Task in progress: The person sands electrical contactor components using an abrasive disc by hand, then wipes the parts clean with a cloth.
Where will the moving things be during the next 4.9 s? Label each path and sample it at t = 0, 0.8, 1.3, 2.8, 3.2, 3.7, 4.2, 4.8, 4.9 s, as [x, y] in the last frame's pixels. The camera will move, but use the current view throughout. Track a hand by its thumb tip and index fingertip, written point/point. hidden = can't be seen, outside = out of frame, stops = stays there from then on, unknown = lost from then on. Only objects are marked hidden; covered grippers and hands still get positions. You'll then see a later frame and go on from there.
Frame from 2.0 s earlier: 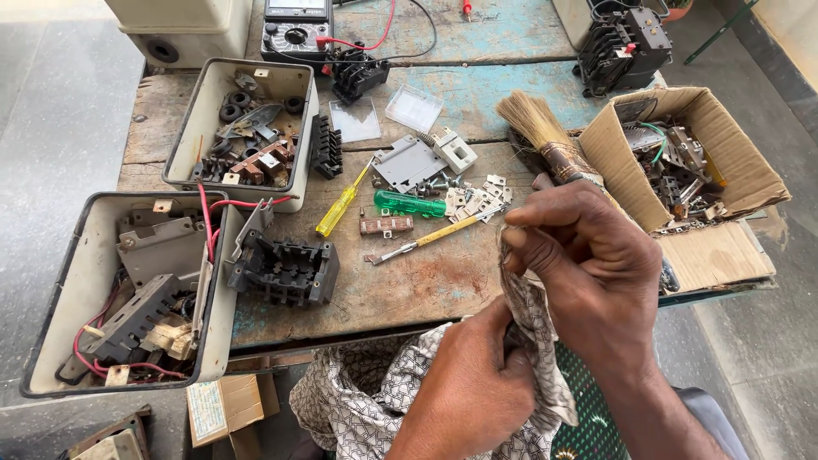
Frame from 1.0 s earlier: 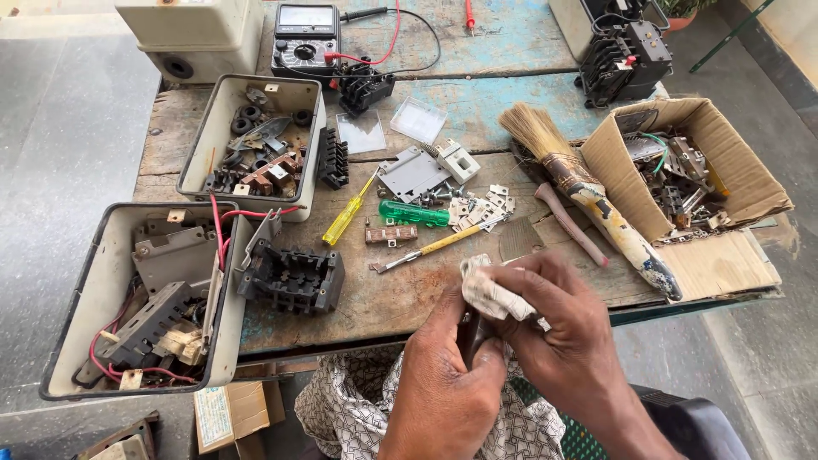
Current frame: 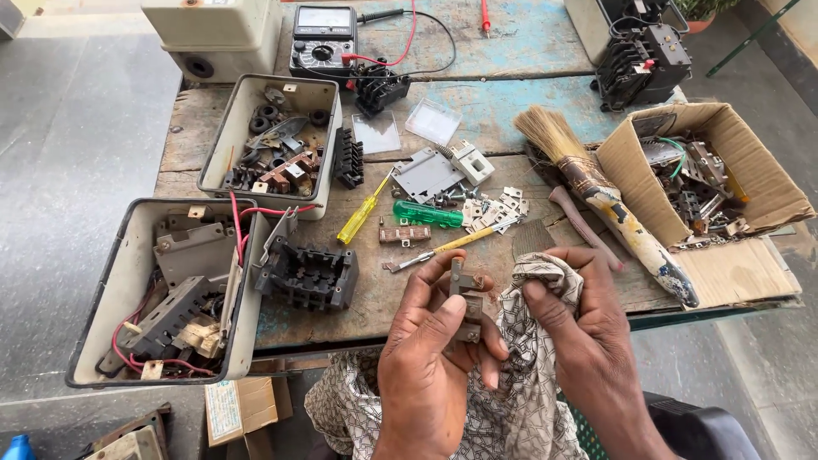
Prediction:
white patterned cloth: [511, 377] [517, 389] [524, 380] [542, 389] [551, 389] [529, 377] [525, 378] [503, 363] [510, 364]
E-shaped metal contactor core: [467, 300] [467, 280] [497, 293] [517, 302] [528, 322] [494, 309] [462, 273] [454, 265] [457, 272]
left hand: [452, 296]/[462, 257] [463, 292]/[448, 271] [517, 319]/[491, 295] [539, 328]/[528, 268] [560, 336]/[544, 268] [523, 315]/[519, 273] [494, 300]/[476, 250] [480, 277]/[478, 258] [479, 290]/[486, 265]
right hand: [542, 287]/[540, 265] [541, 328]/[545, 305] [529, 296]/[538, 273] [548, 286]/[561, 274] [545, 276]/[556, 268] [546, 315]/[548, 268] [533, 292]/[547, 281] [569, 274]/[556, 284] [591, 251]/[567, 259]

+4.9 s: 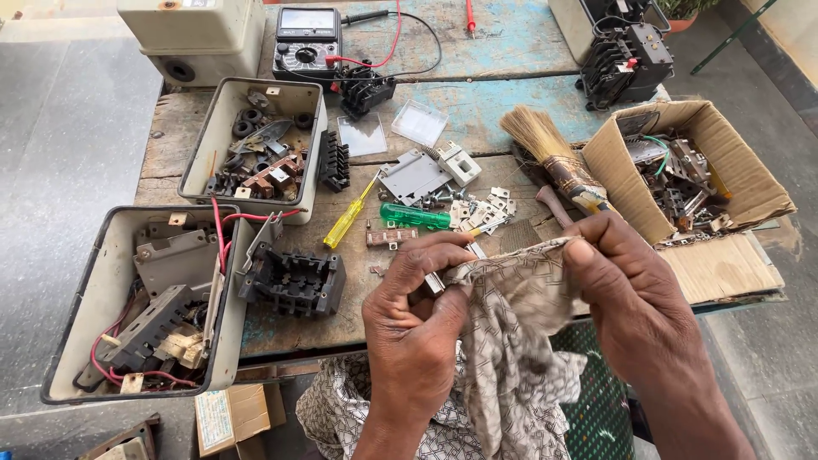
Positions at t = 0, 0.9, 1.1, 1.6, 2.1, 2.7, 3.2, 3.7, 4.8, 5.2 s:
white patterned cloth: [498, 364] [504, 367] [534, 375] [506, 373] [481, 348] [471, 338] [502, 252] [508, 213] [504, 172] [507, 169]
E-shaped metal contactor core: [445, 272] [418, 261] [490, 315] [426, 320] [384, 357] [445, 161] [476, 126] [626, 58] [574, 142] [587, 148]
left hand: [467, 290]/[474, 265] [472, 299]/[445, 250] [543, 333]/[533, 306] [466, 314]/[467, 298] [416, 346]/[412, 326] [451, 169]/[465, 131] [479, 135]/[489, 101] [525, 116]/[494, 63] [545, 19]/[553, 8] [532, 20]/outside
right hand: [578, 250]/[555, 258] [590, 292]/[562, 288] [551, 282]/[533, 255] [554, 320]/[546, 280] [570, 275]/[551, 251] [525, 264]/[522, 196] [538, 132]/[523, 72] [701, 51]/[641, 51] [529, 115]/[510, 122] [569, 83]/[533, 102]

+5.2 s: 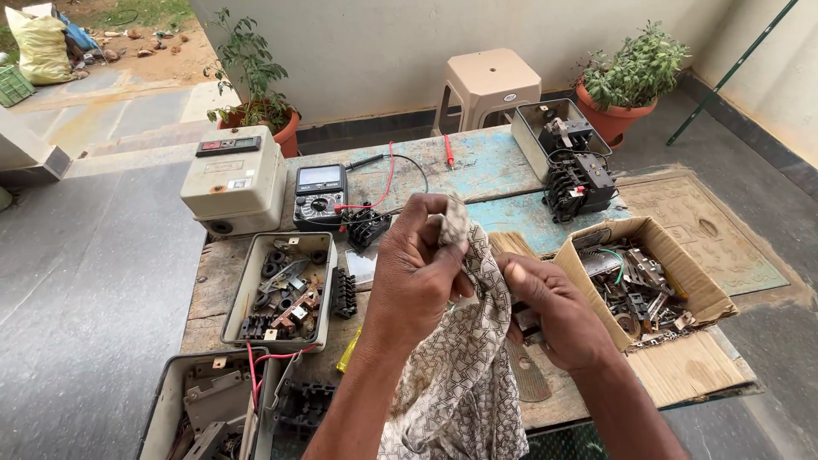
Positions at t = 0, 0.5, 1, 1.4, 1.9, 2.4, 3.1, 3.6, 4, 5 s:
white patterned cloth: [460, 358] [465, 360] [477, 368] [482, 383] [489, 399] [489, 405] [487, 401] [482, 407] [485, 415] [482, 429]
E-shaped metal contactor core: [527, 319] [505, 289] [525, 298] [559, 289] [533, 304] [513, 303] [496, 309] [485, 313] [483, 306] [490, 314]
left hand: [465, 247]/[468, 234] [454, 237]/[461, 215] [469, 246]/[473, 236] [466, 254]/[463, 255] [492, 279]/[486, 277] [504, 282]/[505, 288] [508, 308]/[505, 287] [496, 313]/[484, 268] [500, 316]/[469, 255] [498, 325]/[483, 287]
right hand: [504, 273]/[483, 282] [472, 294]/[481, 262] [493, 290]/[491, 275] [548, 280]/[547, 241] [547, 273]/[539, 240] [530, 267]/[532, 243] [516, 278]/[504, 267] [524, 257]/[517, 258] [500, 289]/[491, 269] [533, 325]/[501, 297]

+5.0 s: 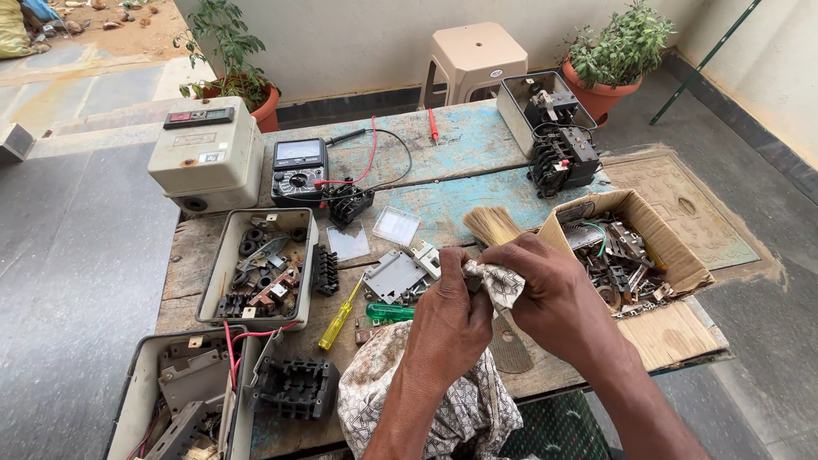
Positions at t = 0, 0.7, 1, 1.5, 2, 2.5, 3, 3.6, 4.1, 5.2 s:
white patterned cloth: [460, 390] [461, 379] [463, 380] [467, 380] [469, 374] [475, 382] [476, 377] [476, 374] [466, 358] [504, 361]
E-shaped metal contactor core: [470, 279] [459, 279] [471, 287] [472, 287] [481, 278] [478, 295] [480, 287] [488, 288] [461, 264] [527, 326]
left hand: [478, 289]/[463, 251] [466, 285]/[460, 271] [464, 282]/[461, 284] [464, 276]/[462, 277] [489, 307]/[477, 247] [511, 314]/[474, 278] [486, 292]/[484, 275] [480, 278]/[490, 269] [438, 250]/[449, 237] [515, 323]/[519, 294]
right hand: [512, 288]/[481, 260] [496, 301]/[492, 282] [487, 295]/[492, 285] [491, 282]/[493, 271] [493, 278]/[498, 270] [494, 271]/[498, 261] [495, 269]/[501, 259] [497, 259]/[505, 248] [484, 307]/[498, 262] [556, 197]/[549, 213]

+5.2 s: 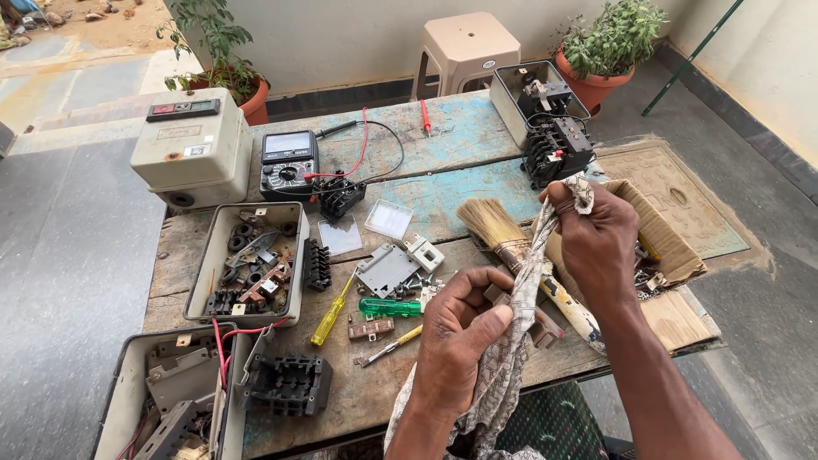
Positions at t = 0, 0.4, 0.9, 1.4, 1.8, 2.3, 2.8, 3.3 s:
white patterned cloth: [498, 351] [488, 350] [552, 363] [479, 355] [471, 357] [463, 368] stops
E-shaped metal contactor core: [521, 316] [495, 331] [416, 292] [431, 274] [427, 274] [436, 279] [442, 276] [445, 288]
left hand: [509, 313]/[512, 284] [481, 327]/[480, 300] [418, 292]/[413, 275] [426, 274]/[418, 255] [459, 284]/[427, 242] [440, 291]/[440, 255] [444, 289]/[438, 251] [457, 299]/[440, 279]
right hand: [550, 186]/[542, 202] [563, 173]/[559, 194] [692, 156]/[646, 200] [449, 232]/[446, 238] [448, 252]/[442, 243] [461, 274]/[461, 262] [484, 255]/[472, 239] [495, 224]/[487, 212]

